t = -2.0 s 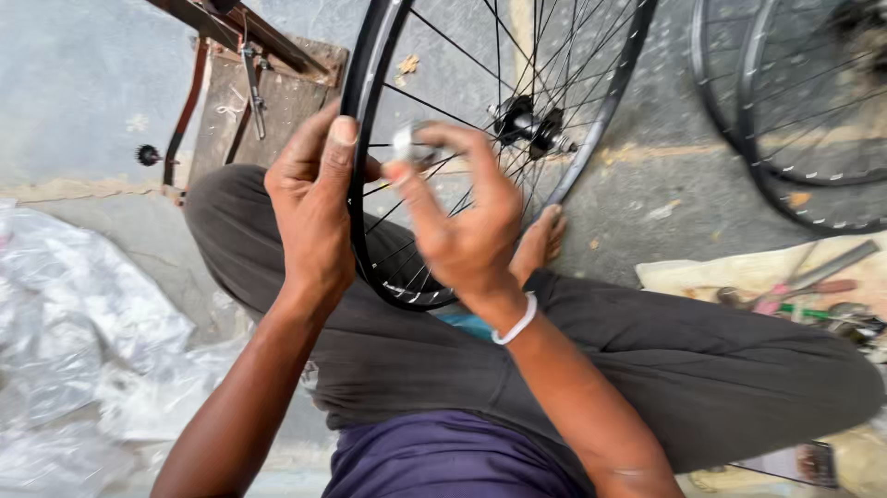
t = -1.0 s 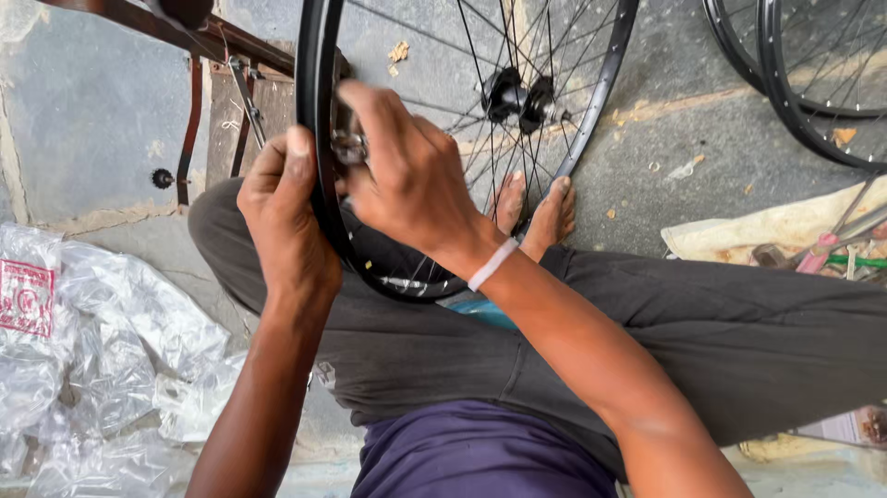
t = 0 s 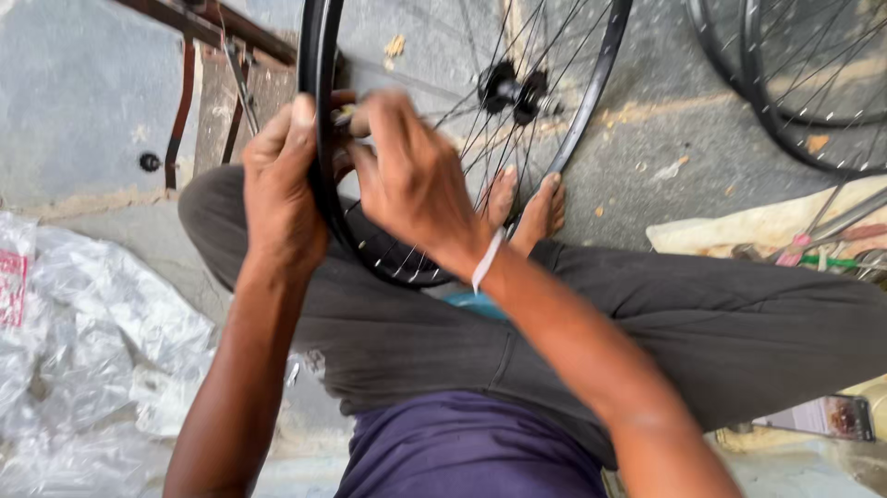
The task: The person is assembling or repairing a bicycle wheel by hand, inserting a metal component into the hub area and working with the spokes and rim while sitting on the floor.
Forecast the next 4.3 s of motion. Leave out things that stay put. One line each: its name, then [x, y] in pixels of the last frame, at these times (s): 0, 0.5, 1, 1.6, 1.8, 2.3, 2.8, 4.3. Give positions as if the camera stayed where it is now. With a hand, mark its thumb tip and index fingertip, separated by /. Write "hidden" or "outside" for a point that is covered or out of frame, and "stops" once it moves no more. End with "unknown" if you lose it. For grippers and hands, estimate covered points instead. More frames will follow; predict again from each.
black spoked bicycle wheel: [511, 91] [509, 89] [487, 86] [476, 89] [473, 94] [479, 99] [481, 97] [455, 76]
round metal spoke wrench: [346, 122] [348, 122] [356, 153] [334, 163] [347, 151] [321, 108] [332, 106] [321, 110]
left hand: [302, 115]/[333, 110] [302, 105]/[325, 118] [294, 152]/[313, 135] [289, 161]/[308, 160] [290, 141]/[297, 150] [264, 96]/[294, 119] [276, 89]/[305, 99] [244, 138]/[265, 117]
right hand: [356, 131]/[362, 110] [345, 154]/[356, 118] [369, 168]/[358, 130] [357, 186]/[349, 156] [346, 160]/[335, 117] [328, 140]/[329, 107] [331, 107]/[332, 79] [306, 128]/[307, 93]

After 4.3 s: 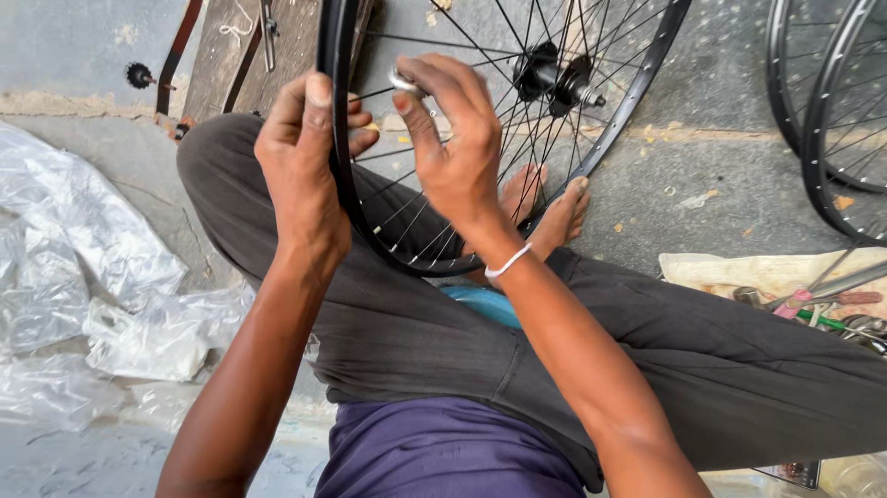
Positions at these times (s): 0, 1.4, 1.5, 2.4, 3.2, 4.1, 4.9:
black spoked bicycle wheel: [552, 77] [561, 99] [567, 100] [552, 88] [555, 93] [563, 98] [564, 95]
round metal spoke wrench: [406, 83] [378, 108] [393, 106] [430, 142] [382, 156] [390, 159] [391, 154]
left hand: [318, 95]/[336, 75] [336, 94]/[356, 113] [344, 98]/[368, 93] [337, 132]/[359, 125] [338, 143]/[362, 144] [344, 141]/[372, 146] [350, 144]/[371, 152]
right hand: [385, 99]/[396, 61] [388, 138]/[392, 108] [397, 125]/[402, 87] [420, 165]/[440, 125] [400, 176]/[393, 139] [397, 184]/[396, 129] [398, 184]/[411, 157]

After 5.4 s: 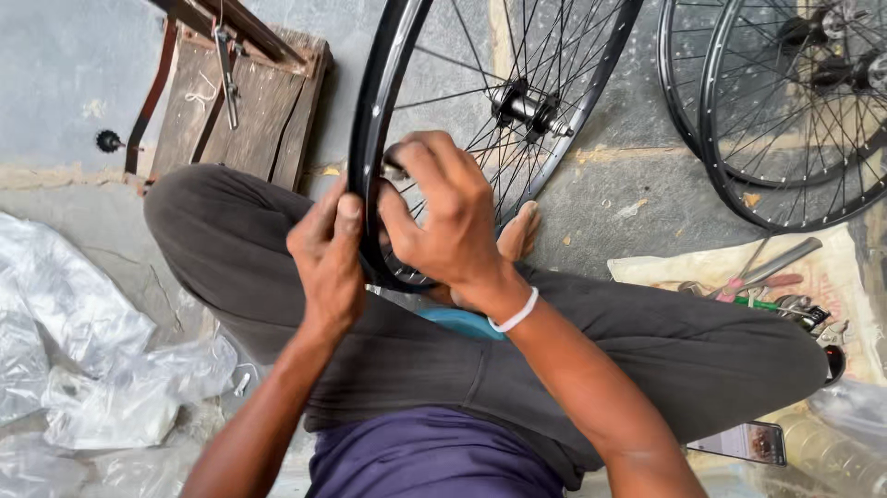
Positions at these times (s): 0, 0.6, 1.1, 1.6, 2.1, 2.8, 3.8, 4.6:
black spoked bicycle wheel: [524, 108] [528, 120] [527, 129] [524, 127] [520, 126] [520, 123] [528, 126] [541, 136]
round metal spoke wrench: [394, 169] [363, 147] [356, 160] [361, 155] [366, 161] [359, 153] [371, 154] [432, 123]
left hand: [358, 195]/[359, 163] [312, 137]/[338, 145] [310, 142]/[334, 150] [312, 142]/[336, 151] [309, 137]/[329, 152] [311, 143]/[333, 157] [325, 140]/[339, 150] [380, 165]/[384, 119]
right hand: [397, 176]/[398, 153] [364, 171]/[365, 117] [358, 177]/[347, 148] [356, 164]/[361, 144] [369, 181]/[363, 136] [364, 182]/[364, 141] [367, 170]/[358, 131] [430, 135]/[432, 127]

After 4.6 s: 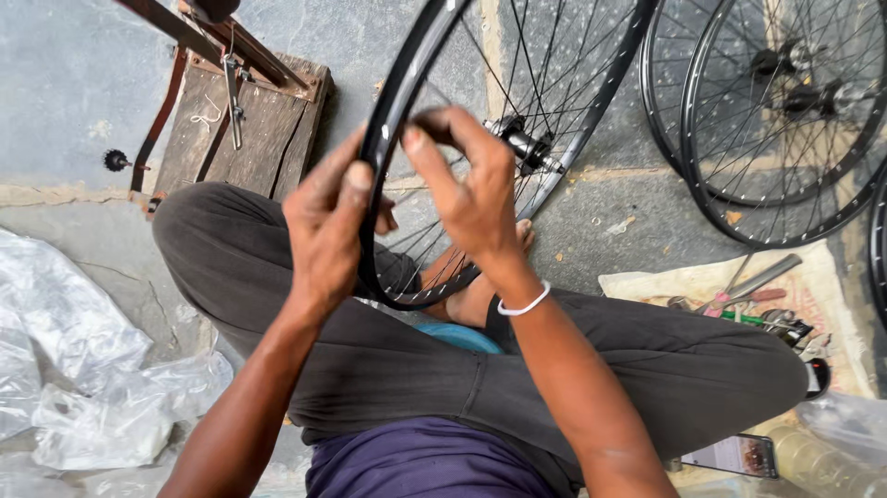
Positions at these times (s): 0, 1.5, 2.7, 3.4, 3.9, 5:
black spoked bicycle wheel: [518, 144] [517, 139] [503, 145] [515, 144] [505, 143] [467, 120]
round metal spoke wrench: [413, 130] [380, 151] [387, 141] [388, 141] [419, 165] [435, 187]
left hand: [362, 172]/[366, 127] [344, 140]/[365, 145] [316, 119]/[330, 121] [349, 139]/[366, 141] [382, 141]/[395, 135] [390, 178]/[385, 160]
right hand: [411, 142]/[412, 134] [382, 184]/[394, 160] [374, 155]/[378, 112] [380, 144]/[395, 121] [400, 158]/[423, 136] [424, 212]/[423, 167]

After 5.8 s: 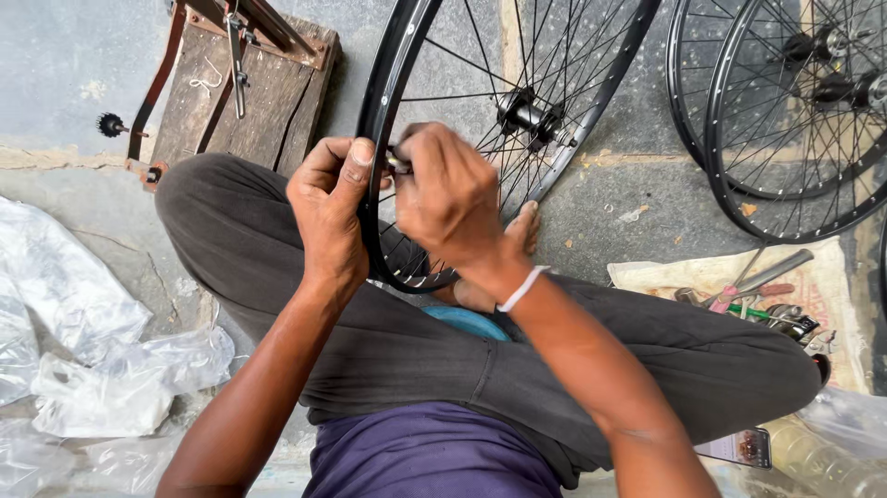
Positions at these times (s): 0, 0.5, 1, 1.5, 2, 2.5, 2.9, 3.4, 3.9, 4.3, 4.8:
black spoked bicycle wheel: [528, 118] [538, 122] [551, 115] [531, 125] [539, 129] [547, 136] [546, 131] [548, 148] [538, 126] [550, 134] [546, 133]
round metal spoke wrench: [395, 162] [408, 153] [485, 139] [376, 133] [378, 134] [395, 136] [416, 135] [437, 96] [396, 129] [403, 137] [406, 126]
left hand: [364, 145]/[374, 157] [379, 147]/[397, 156] [399, 175]/[399, 142] [333, 113]/[346, 138] [338, 123]/[349, 144] [361, 121]/[382, 124] [374, 125]/[389, 130] [385, 138]/[393, 107] [351, 104]/[363, 125] [367, 117]/[378, 124] [372, 106]/[390, 122]
right hand: [397, 159]/[403, 140] [404, 171]/[417, 151] [470, 152]/[495, 130] [382, 175]/[368, 104] [364, 164]/[369, 127] [389, 153]/[411, 120] [405, 151]/[427, 129] [444, 115]/[441, 111] [403, 168]/[388, 101] [390, 137]/[399, 102] [398, 157]/[416, 142]

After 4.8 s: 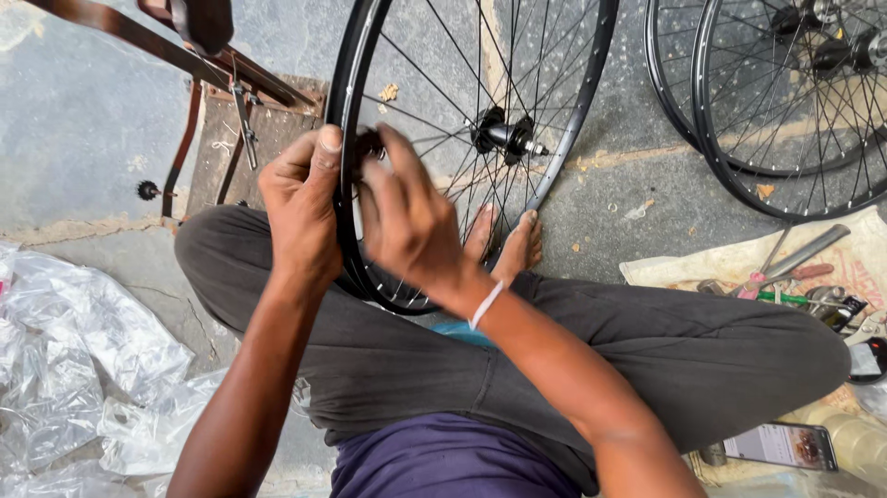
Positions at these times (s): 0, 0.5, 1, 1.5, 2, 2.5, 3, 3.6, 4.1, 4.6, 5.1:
round metal spoke wrench: [367, 147] [369, 145] [391, 111] [342, 144] [362, 145] [380, 151] [366, 141] [402, 121] [365, 181] [372, 185] [382, 176]
left hand: [331, 132]/[355, 145] [331, 129]/[357, 145] [338, 165]/[346, 129] [303, 134]/[322, 144] [324, 140]/[347, 149] [332, 145]/[348, 142] [328, 138]/[343, 147] [324, 178]/[334, 163] [324, 169]/[340, 190] [337, 172]/[351, 183] [348, 168]/[365, 174]
right hand: [366, 176]/[375, 160] [369, 152]/[380, 133] [398, 126]/[402, 115] [355, 181]/[332, 124] [368, 163]/[375, 143] [368, 174]/[379, 152] [374, 175]/[352, 121] [400, 125]/[405, 112] [376, 214]/[363, 163] [380, 203]/[377, 176] [380, 187]/[389, 167]

